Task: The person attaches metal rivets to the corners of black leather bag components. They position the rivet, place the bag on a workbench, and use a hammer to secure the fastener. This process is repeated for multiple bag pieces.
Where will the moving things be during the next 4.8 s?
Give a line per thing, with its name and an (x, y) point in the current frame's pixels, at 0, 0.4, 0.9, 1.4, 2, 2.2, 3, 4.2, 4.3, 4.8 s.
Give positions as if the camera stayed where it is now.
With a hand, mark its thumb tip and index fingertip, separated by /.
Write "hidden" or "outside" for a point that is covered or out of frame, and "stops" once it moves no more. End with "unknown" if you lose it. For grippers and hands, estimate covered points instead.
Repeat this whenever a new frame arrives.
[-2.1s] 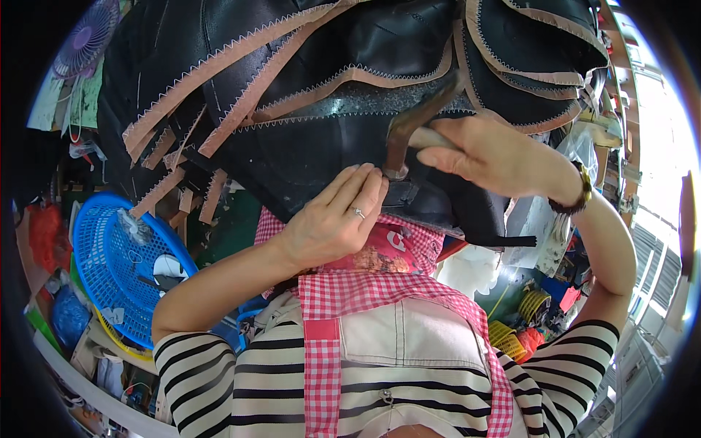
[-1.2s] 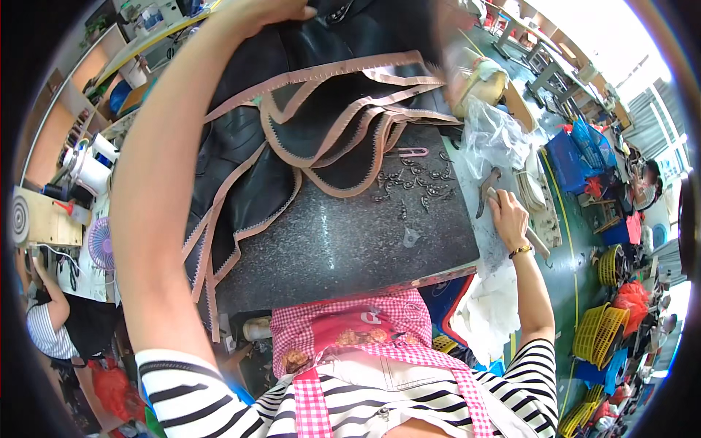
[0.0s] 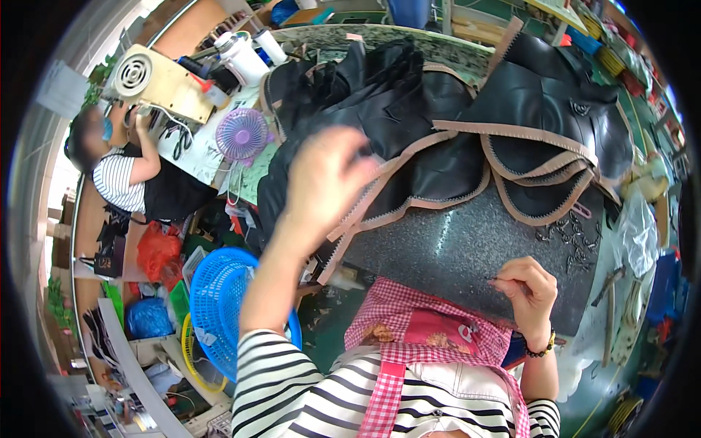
black leather piece with tan trim: (367, 126) (376, 144) (383, 204) (403, 251) (416, 251) (423, 261) (432, 267) (429, 253) stops
small dark metal fastener: (492, 281) (457, 263) (429, 261) (408, 280) (425, 283) (428, 293) (431, 299) (440, 275) (439, 277) (436, 269)
left hand: (376, 175)/(360, 148) (398, 123)/(380, 98) (379, 237)/(357, 218) (398, 292)/(387, 276) (407, 301)/(398, 288) (420, 307)/(397, 302) (423, 317)/(407, 315) (420, 296)/(433, 277) (421, 298)/(432, 280) (415, 295)/(435, 280)
right hand: (494, 282)/(497, 278) (460, 269)/(464, 260) (438, 263)/(440, 256) (420, 279)/(419, 271) (431, 288)/(435, 277) (433, 293)/(434, 287) (432, 304)/(436, 292) (448, 276)/(459, 272) stops

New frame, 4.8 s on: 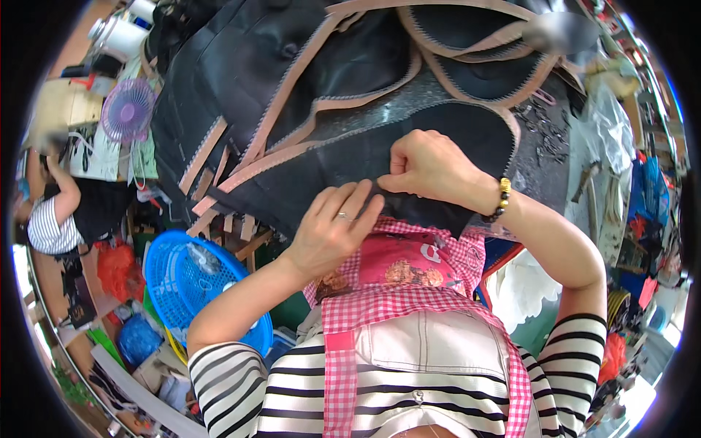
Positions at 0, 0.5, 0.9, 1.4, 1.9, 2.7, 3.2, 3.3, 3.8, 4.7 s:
wooden-handled hammer: (592, 197) (590, 192) (594, 183) (459, 199) (448, 196) (448, 186) (442, 201) (439, 208) (422, 196) (597, 204)
black leather piece with tan trim: (367, 166) (389, 161) (381, 166) (387, 163) (391, 167) (380, 166) (379, 176) (381, 176) (376, 167) outside
left hand: (358, 222)/(377, 198) (352, 216)/(387, 189) (356, 214)/(389, 185) (368, 220)/(391, 190) (370, 228)/(390, 192) (364, 225)/(377, 198) (366, 234)/(380, 202) (365, 234)/(380, 202) (367, 225)/(372, 203) outside
right hand: (391, 184)/(408, 177) (582, 190)/(585, 184) (594, 179)/(598, 174) (446, 213)/(440, 196) (435, 204)/(429, 191) (438, 202)/(447, 181) (450, 218)/(442, 187) (436, 221)/(438, 195) (430, 208)/(431, 185) (575, 172)/(582, 163)

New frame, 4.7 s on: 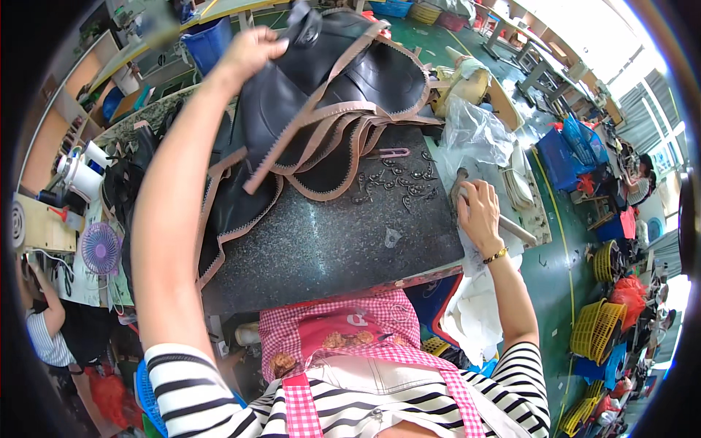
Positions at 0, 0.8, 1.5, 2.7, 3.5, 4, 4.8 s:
wooden-handled hammer: (487, 210) (473, 210) stops
black leather piece with tan trim: (312, 82) (283, 180) stops
black leather piece with tan trim: (214, 159) (184, 209) (191, 240) (273, 265) (273, 286) (271, 288) (284, 282)
small dark metal fastener: (308, 31) (297, 49) (297, 49) (297, 49) hidden hidden hidden
small dark metal fastener: hidden (332, 230) (275, 267) (273, 318) (282, 327) (285, 328) (294, 324)
left hand: (286, 45)/(283, 47) (161, 234)/(130, 216) (170, 247)/(166, 224) (271, 327)/(265, 317) (283, 338)/(273, 335) (286, 336)/(278, 333) (292, 338)/(286, 333)
right hand: (459, 197)/(461, 186) (341, 231)/(336, 227) (285, 265)/(273, 262) (278, 313)/(275, 306) (287, 327)/(284, 307) (290, 332)/(285, 317) (296, 323)/(296, 317)

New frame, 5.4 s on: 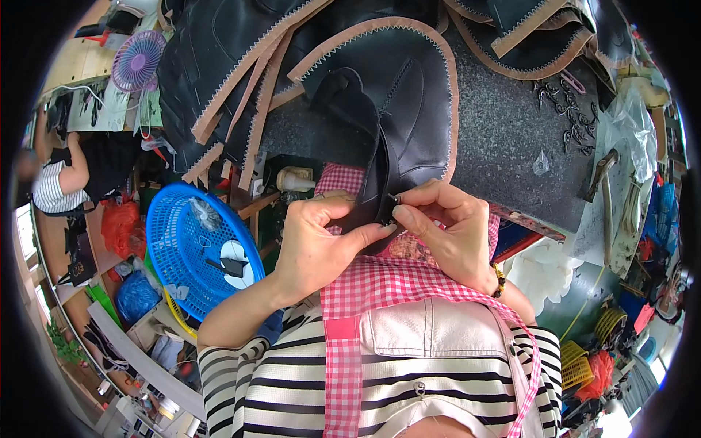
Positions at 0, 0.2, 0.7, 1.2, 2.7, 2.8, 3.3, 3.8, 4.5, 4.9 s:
wooden-handled hammer: (606, 197) (606, 197) (606, 197) (606, 197) (606, 197) (606, 197) (611, 189) (491, 198) (493, 213) (492, 185)
black leather piece with tan trim: (389, 142) (388, 145) (391, 138) (390, 139) (365, 130) (374, 135) (392, 136) (389, 128) (379, 132) (386, 131)
left hand: (384, 228)/(375, 222) (384, 231)/(373, 226) (390, 228)/(384, 215) (384, 230)/(383, 210) (384, 190)/(405, 158) (381, 188)/(406, 158) (382, 180)/(412, 156) (385, 182)/(414, 158) (390, 188)/(407, 164) (392, 189)/(409, 167)
right hand: (397, 212)/(397, 198) (395, 214)/(395, 199) (399, 211)/(394, 189) (395, 205)/(410, 163) (423, 149)/(440, 139) (490, 135)/(501, 119) (608, 184)/(613, 181) (472, 206)/(476, 196) (464, 210)/(477, 208) (466, 195)/(471, 177)

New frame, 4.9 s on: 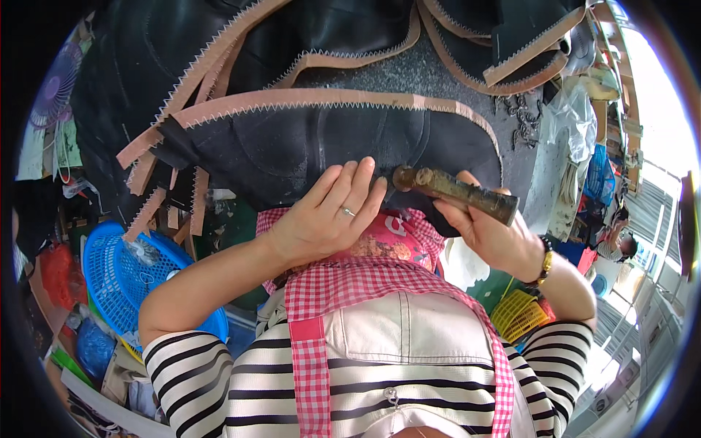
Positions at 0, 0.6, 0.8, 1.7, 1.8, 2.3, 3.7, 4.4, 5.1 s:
wooden-handled hammer: (458, 195) (448, 188) (441, 203) (439, 181) (442, 174) (430, 196) (551, 175) stops
black leather piece with tan trim: (345, 145) (330, 144) (332, 146) (334, 141) (332, 137) (336, 132) outside (511, 5) (511, 5)
small dark metal fastener: hidden hidden hidden hidden hidden hidden (504, 131) (475, 230) (442, 264)
left hand: (356, 206)/(373, 182) (348, 216)/(363, 191) (348, 217)/(364, 191) (352, 211)/(367, 185) stops
right hand: (438, 210)/(440, 190) (443, 201)/(453, 180) (436, 216)/(447, 194) (429, 195)/(421, 177) (428, 193)/(419, 173) (434, 199)/(441, 178) (510, 138)/(514, 139) (485, 243)/(481, 225) (457, 271)/(458, 258)

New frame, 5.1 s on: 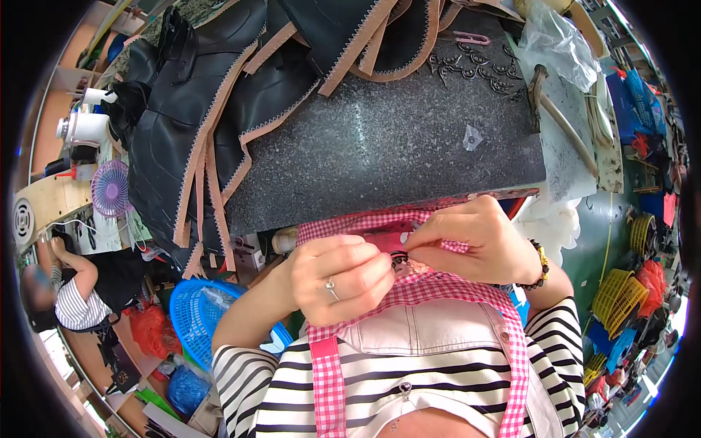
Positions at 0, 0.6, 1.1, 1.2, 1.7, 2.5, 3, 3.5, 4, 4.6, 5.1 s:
black leather piece with tan trim: (181, 120) (181, 120) (181, 120) (181, 120) (181, 120) (181, 120) (188, 118) (225, 238) (247, 226) (269, 212) (290, 195)
small dark metal fastener: (399, 260) (405, 252) (402, 242) (401, 236) (401, 243) (383, 173) (407, 160) (253, 238) (271, 252) (287, 240) (306, 227)
left hand: (378, 278)/(386, 273) (393, 260)/(389, 254) (389, 248)/(386, 239) (389, 245)/(390, 238) (390, 249)/(400, 225) (310, 133)/(297, 112) (193, 80)/(169, 81) (241, 258)/(231, 226) (271, 275)/(256, 246) (289, 253)/(273, 234) (302, 253)/(289, 244)
right hand: (420, 264)/(415, 249) (417, 257)/(409, 242) (414, 245)/(404, 223) (416, 240)/(410, 227) (408, 240)/(399, 230) (391, 171)/(387, 164) (418, 159)/(413, 150) (270, 232)/(257, 229) (285, 245)/(270, 239) (301, 231)/(282, 232) (314, 235)/(311, 217)

